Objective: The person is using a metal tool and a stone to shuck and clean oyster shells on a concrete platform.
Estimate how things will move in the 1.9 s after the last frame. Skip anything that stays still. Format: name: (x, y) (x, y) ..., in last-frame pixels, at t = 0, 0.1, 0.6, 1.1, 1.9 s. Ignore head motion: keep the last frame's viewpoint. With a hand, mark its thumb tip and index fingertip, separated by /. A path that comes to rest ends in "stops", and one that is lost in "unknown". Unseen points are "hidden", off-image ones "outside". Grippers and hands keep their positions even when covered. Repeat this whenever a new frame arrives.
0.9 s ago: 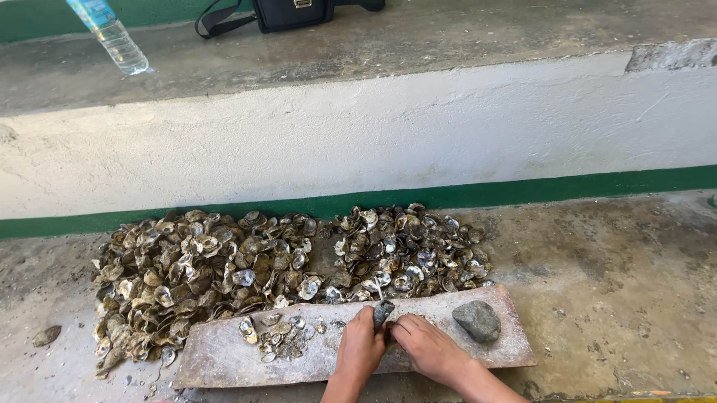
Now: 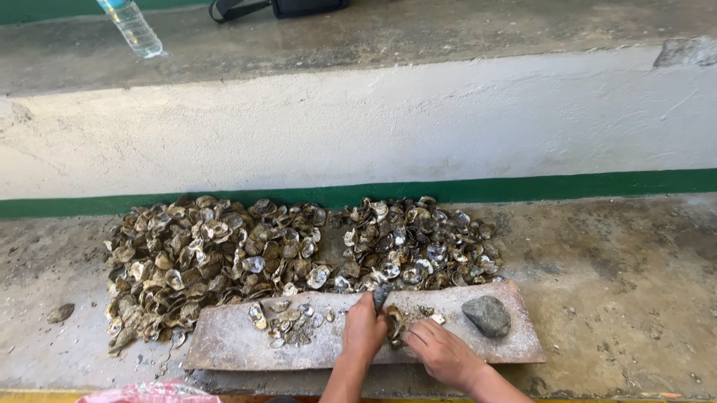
gray metal rod tool: (380, 298) (369, 294) (338, 296) (381, 320) (388, 325)
left hand: (382, 307)/(373, 304) (374, 307)/(368, 305) (352, 303)/(345, 306) (384, 340)/(375, 315) (391, 344)/(383, 322)
right hand: (417, 347)/(409, 334) (417, 351)/(409, 338) (433, 324)/(426, 314) (464, 329)/(481, 287) (471, 320)/(491, 288)

